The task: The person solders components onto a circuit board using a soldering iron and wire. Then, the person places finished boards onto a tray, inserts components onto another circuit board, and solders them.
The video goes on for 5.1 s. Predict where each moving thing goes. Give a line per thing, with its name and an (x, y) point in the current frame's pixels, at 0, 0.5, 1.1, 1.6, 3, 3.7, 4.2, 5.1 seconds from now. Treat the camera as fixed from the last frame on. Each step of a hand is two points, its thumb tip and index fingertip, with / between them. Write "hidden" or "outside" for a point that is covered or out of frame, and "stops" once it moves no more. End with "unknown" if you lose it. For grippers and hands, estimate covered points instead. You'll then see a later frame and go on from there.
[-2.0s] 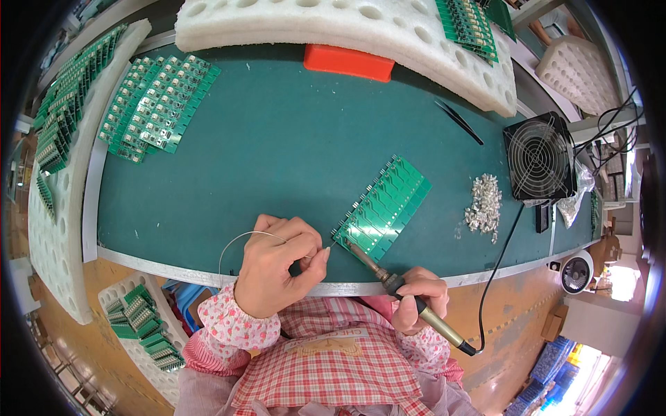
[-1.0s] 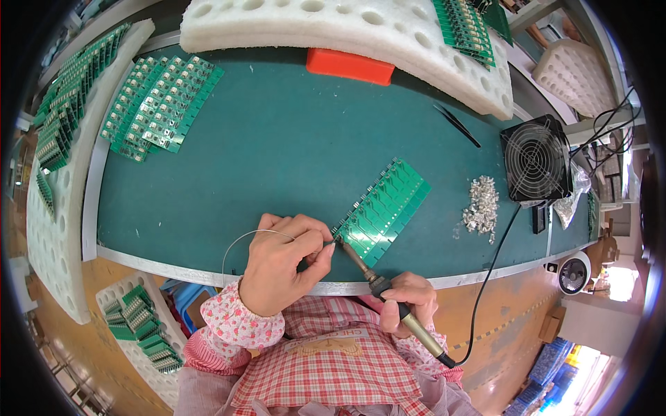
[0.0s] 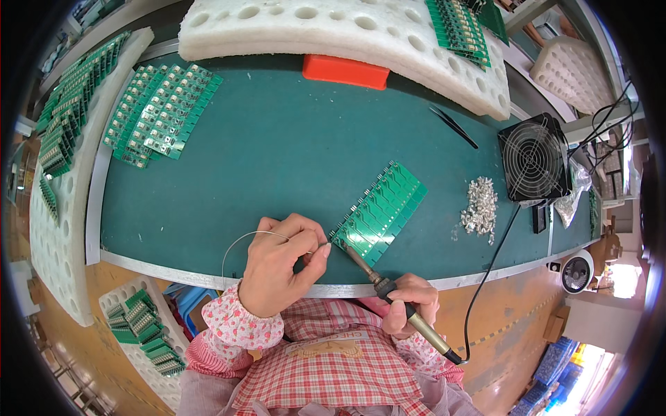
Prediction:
soldering iron: (399, 302) (394, 297) (394, 296) (397, 294) (539, 280) (552, 211) (560, 214) (560, 214)
thin solder wire: (260, 231) (261, 230) (261, 229) (264, 229) (295, 263) (285, 258) hidden hidden
green circuit board panel: (379, 214) (379, 214) (379, 214) (379, 214) (376, 212) (377, 194) (372, 134) (344, 104)
left hand: (321, 250)/(310, 259) (325, 249)/(313, 256) (324, 249)/(313, 253) (326, 248)/(315, 253) (341, 257)/(327, 258) (341, 239)/(344, 234) (311, 156)/(316, 155) (366, 165)/(361, 145)
right hand: (387, 296)/(399, 291) (382, 294)/(393, 288) (383, 296)/(393, 290) (383, 293)/(393, 286) (540, 272)/(535, 270) (556, 208)/(549, 199) (472, 217)/(463, 214) (376, 166)/(376, 163)

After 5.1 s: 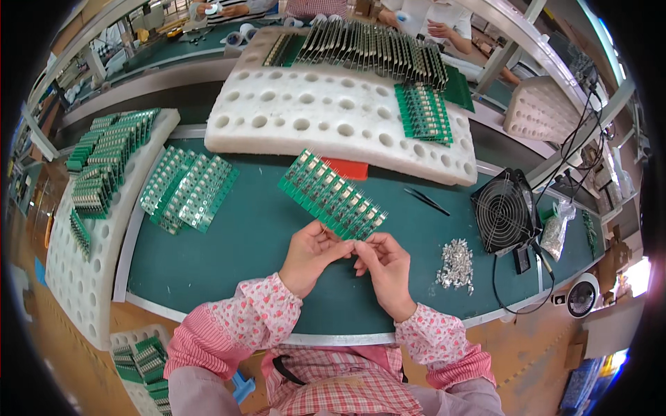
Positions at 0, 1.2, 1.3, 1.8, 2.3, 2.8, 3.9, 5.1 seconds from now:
thin solder wire: hidden hidden hidden hidden hidden (285, 260) hidden (233, 275)
green circuit board panel: (333, 197) (333, 201) (332, 201) (328, 208) (328, 212) (337, 234) (129, 389) hidden
left hand: (349, 245)/(345, 230) (322, 220)/(324, 215) (321, 219)/(324, 214) (318, 219)/(319, 213) (318, 222)/(318, 210) (332, 250)/(335, 236) (130, 390)/(134, 393) (264, 273)/(266, 277)
right hand: (358, 246)/(359, 242) (365, 246)/(364, 243) (365, 245)/(364, 241) (365, 247)/(364, 243) (366, 245)/(366, 238) (387, 239)/(360, 239) (369, 241)/(357, 248) (363, 247)/(351, 252)

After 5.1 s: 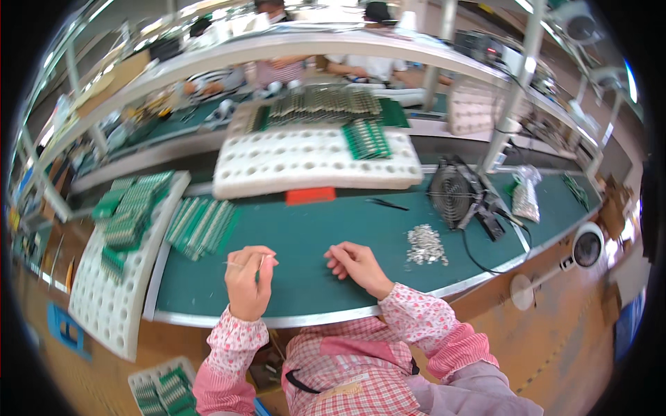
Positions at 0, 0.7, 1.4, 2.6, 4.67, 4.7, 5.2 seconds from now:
thin solder wire: (239, 266) (288, 235) (287, 235) (280, 308) (269, 275) (269, 274) (277, 259)
green circuit board panel: (373, 138) (364, 139) (348, 145) (326, 269) (321, 276) (321, 276) (329, 268)
left hand: (261, 260)/(263, 266) (317, 229)/(315, 241) (318, 229)/(316, 242) (311, 296)/(323, 288) (310, 280)/(300, 266) (310, 279)/(300, 266) (317, 264)/(311, 260)
right hand: (335, 244)/(329, 253) (360, 154)/(377, 148) (361, 150)/(369, 149) (470, 240)/(469, 235) (441, 259)/(437, 259) (431, 263)/(427, 261) (366, 279)/(367, 263)

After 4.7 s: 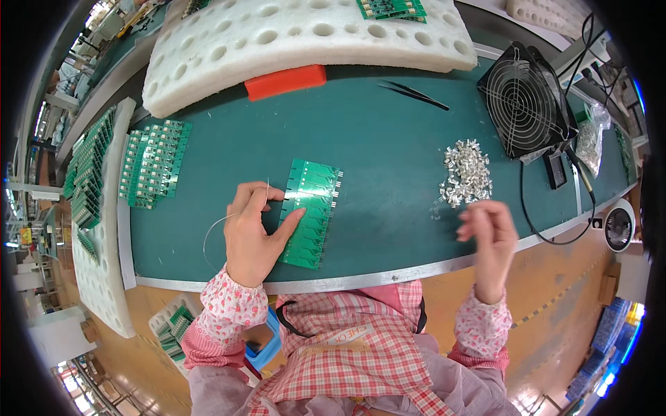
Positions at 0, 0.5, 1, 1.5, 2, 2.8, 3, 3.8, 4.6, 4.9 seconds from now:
soldering iron: (575, 164) (575, 164) (575, 164) (575, 164) (575, 164) (575, 164) (575, 164) (575, 164) (577, 164) (585, 203)
thin solder wire: (234, 215) (237, 198) (259, 181) (267, 164) (266, 166) (280, 171) (281, 171) (290, 158) (254, 165) (254, 193)
green circuit board panel: (309, 213) (316, 207) (348, 200) (363, 173) (382, 162) (401, 159) (401, 161) (360, 245) (357, 240) (357, 240)
left hand: (296, 213)/(279, 195) (300, 199)/(293, 189) (337, 195)/(332, 182) (347, 171)/(344, 160) (330, 163)/(345, 162) (353, 191)/(359, 170) (352, 187)/(359, 174) (345, 196)/(360, 181) (316, 180)/(312, 181) (293, 191)/(286, 209)
right hand: (479, 211)/(473, 204) (378, 223)/(382, 197) (375, 223)/(377, 200) (384, 196)/(383, 185) (405, 183)/(403, 175) (413, 186)/(409, 175) (411, 189)/(408, 175) (390, 306)/(386, 272) (588, 167)/(578, 155) (598, 214)/(588, 205)

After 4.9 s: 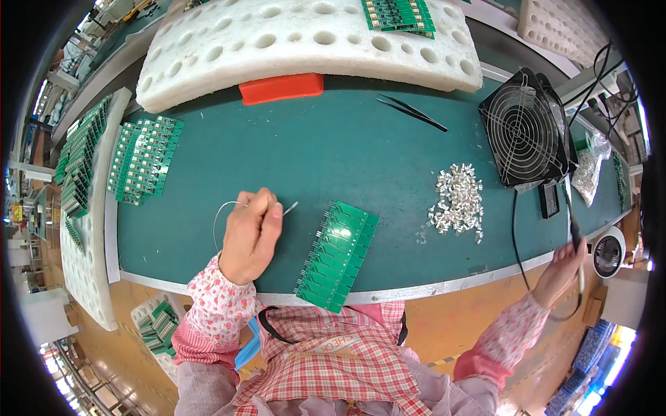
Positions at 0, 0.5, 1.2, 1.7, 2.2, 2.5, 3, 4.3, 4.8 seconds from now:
soldering iron: (575, 234) (434, 260) (399, 258) (390, 265) (408, 269) (375, 285) (430, 272) (422, 269) (415, 266)
thin solder wire: (237, 203) (267, 201) (268, 204) (269, 204) (254, 204) (291, 301) (275, 312) (244, 213) (254, 207)
green circuit board panel: (337, 257) (337, 257) (337, 257) (337, 257) (337, 257) (341, 246) (339, 251) (320, 219) (325, 218)
left hand: (276, 204)/(268, 220) (314, 218)/(301, 222) (315, 226)/(301, 229) (315, 226)/(303, 228) (305, 225)/(295, 228) (335, 295)/(327, 295) (323, 310)/(305, 311) (269, 214)/(272, 210) (273, 211)/(276, 204)
right hand: (588, 246)/(578, 236) (432, 251)/(439, 247) (387, 254)/(399, 249) (377, 264)/(389, 257) (395, 271)/(411, 263) (367, 292)/(359, 277) (414, 261)/(416, 254) (407, 259)/(411, 245) (403, 258)/(407, 243)

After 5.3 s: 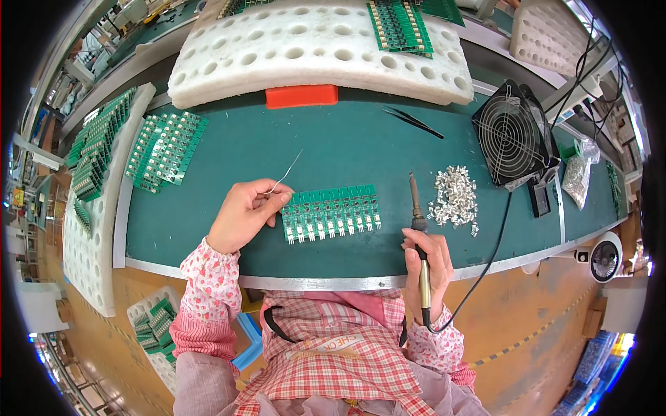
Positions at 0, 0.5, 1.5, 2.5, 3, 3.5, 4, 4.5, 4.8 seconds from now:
soldering iron: (421, 248) (422, 247) (421, 247) (445, 233) (446, 235) (435, 260) (440, 253) (558, 239) (564, 216)
thin solder wire: (266, 193) (267, 187) (259, 195) hidden hidden hidden (191, 204) hidden hidden
green circuit board panel: (332, 213) (333, 215) (326, 229) (136, 349) (156, 344) hidden hidden hidden hidden
left hand: (286, 196)/(290, 197) (284, 191)/(291, 194) (273, 204)/(282, 201) (151, 369)/(151, 365) (164, 355)/(165, 353) (155, 355)/(155, 351) (215, 200)/(218, 202) (176, 152)/(154, 141) (176, 158)/(159, 143)
right hand: (406, 248)/(410, 231) (406, 250)/(411, 232) (407, 249)/(413, 232) (442, 217)/(432, 199) (439, 213)/(434, 195) (427, 226)/(422, 210) (434, 248)/(434, 235) (568, 233)/(559, 225) (571, 206)/(561, 203)

